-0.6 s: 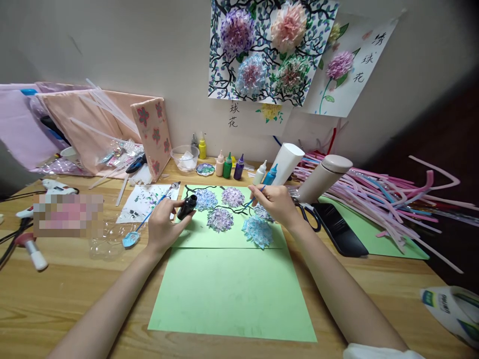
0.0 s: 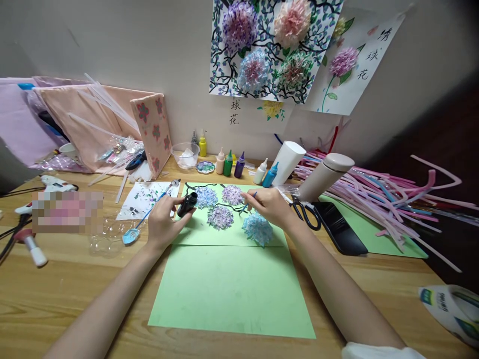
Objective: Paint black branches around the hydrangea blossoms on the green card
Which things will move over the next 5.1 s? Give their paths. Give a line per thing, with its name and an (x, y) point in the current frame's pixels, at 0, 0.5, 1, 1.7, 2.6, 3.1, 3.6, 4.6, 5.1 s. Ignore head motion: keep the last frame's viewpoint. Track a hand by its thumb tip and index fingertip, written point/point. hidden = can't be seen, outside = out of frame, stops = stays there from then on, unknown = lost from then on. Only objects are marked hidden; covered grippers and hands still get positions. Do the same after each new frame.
small black paint bottle: (187, 203) (187, 204) (191, 208) stops
thin blue paintbrush: (253, 198) (252, 200) (238, 202) (236, 204) (254, 194) (254, 195) (254, 194) (235, 205) (256, 190)
left hand: (191, 210)/(184, 203) (191, 210)/(184, 203) (189, 212)/(189, 202) stops
right hand: (243, 195)/(250, 209) (243, 196)/(250, 212) (248, 197)/(236, 206) (245, 197)/(236, 208) (247, 187)/(251, 202) (245, 188)/(249, 203) (243, 189)/(249, 206) (242, 201)/(232, 207) (265, 181)/(251, 193)

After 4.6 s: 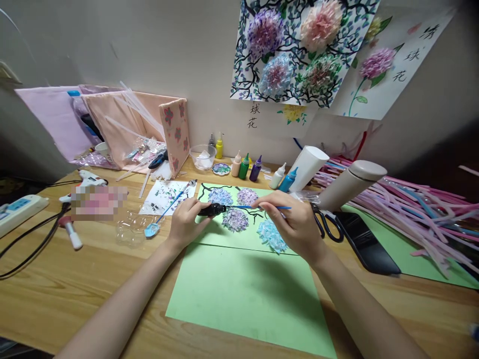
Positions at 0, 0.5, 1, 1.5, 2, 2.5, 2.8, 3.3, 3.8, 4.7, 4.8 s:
thin blue paintbrush: (257, 207) (278, 194) (264, 198) (254, 204) (255, 205) (258, 204) (258, 204) (279, 196) (252, 209) (274, 195) (270, 197)
right hand: (265, 203)/(253, 209) (289, 185)/(271, 196) (261, 193)/(254, 201) (250, 204)/(245, 204) (250, 203)/(247, 206) (252, 201)/(250, 208) (253, 201)/(252, 210) (293, 186)/(273, 197) (258, 207)/(247, 213) (281, 185)/(271, 196) (271, 188)/(266, 199)

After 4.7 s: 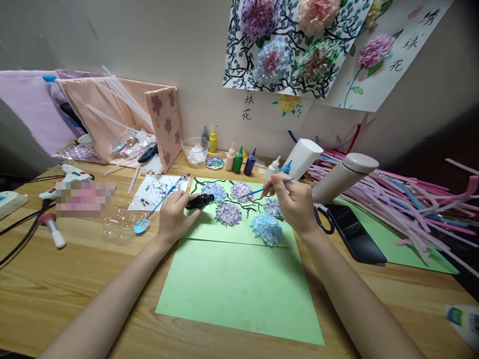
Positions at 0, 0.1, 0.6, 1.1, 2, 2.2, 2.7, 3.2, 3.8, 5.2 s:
thin blue paintbrush: (266, 188) (262, 191) (258, 193) (256, 196) (261, 191) (248, 200) (242, 204) (274, 191) (267, 191) (270, 191)
right hand: (273, 178)/(263, 189) (264, 181)/(258, 193) (253, 188)/(250, 199) (254, 187)/(253, 200) (277, 180)/(260, 192) (257, 195)/(246, 203) (247, 201)/(238, 206) (285, 177)/(269, 192) (264, 182)/(264, 194) (268, 180)/(267, 193)

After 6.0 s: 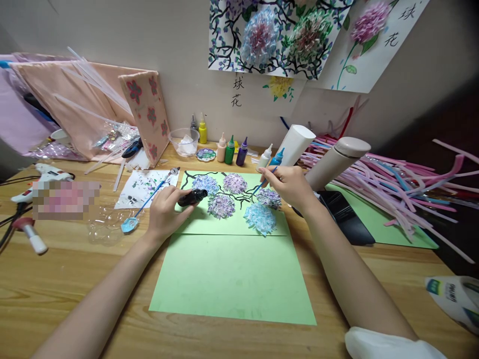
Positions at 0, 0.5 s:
thin blue paintbrush: (265, 179) (255, 185)
right hand: (260, 170)/(262, 184) (251, 177)/(251, 186)

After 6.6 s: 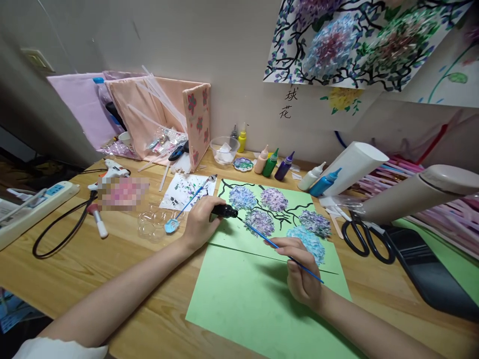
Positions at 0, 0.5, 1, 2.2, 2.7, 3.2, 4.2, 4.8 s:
thin blue paintbrush: (283, 251) (278, 245) (346, 243) (327, 230) (326, 231) (335, 230) (332, 229) (323, 223)
left hand: (218, 214)/(225, 204) (219, 214)/(226, 206) (221, 213)/(223, 203) (229, 214)/(224, 200) stops
right hand: (290, 262)/(278, 253) (286, 256)/(275, 247) (362, 248)/(347, 241) (351, 234)/(334, 234) (344, 232)/(329, 234) (352, 232)/(335, 233) (352, 230)/(336, 232) (340, 223)/(325, 223)

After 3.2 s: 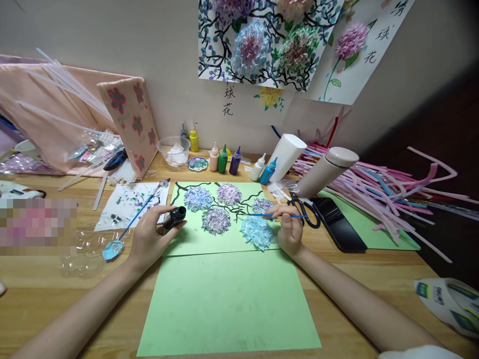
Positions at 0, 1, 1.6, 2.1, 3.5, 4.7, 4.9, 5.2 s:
thin blue paintbrush: (274, 214) (272, 214) (266, 210) (268, 210) (212, 226) (226, 208) (243, 199) (269, 186)
right hand: (285, 214)/(275, 217) (285, 211)/(275, 216) (278, 207)/(268, 210) (283, 207)/(273, 210) (216, 231)/(203, 230) (240, 203)/(228, 207) (259, 193)/(245, 199) (272, 177)/(266, 186)

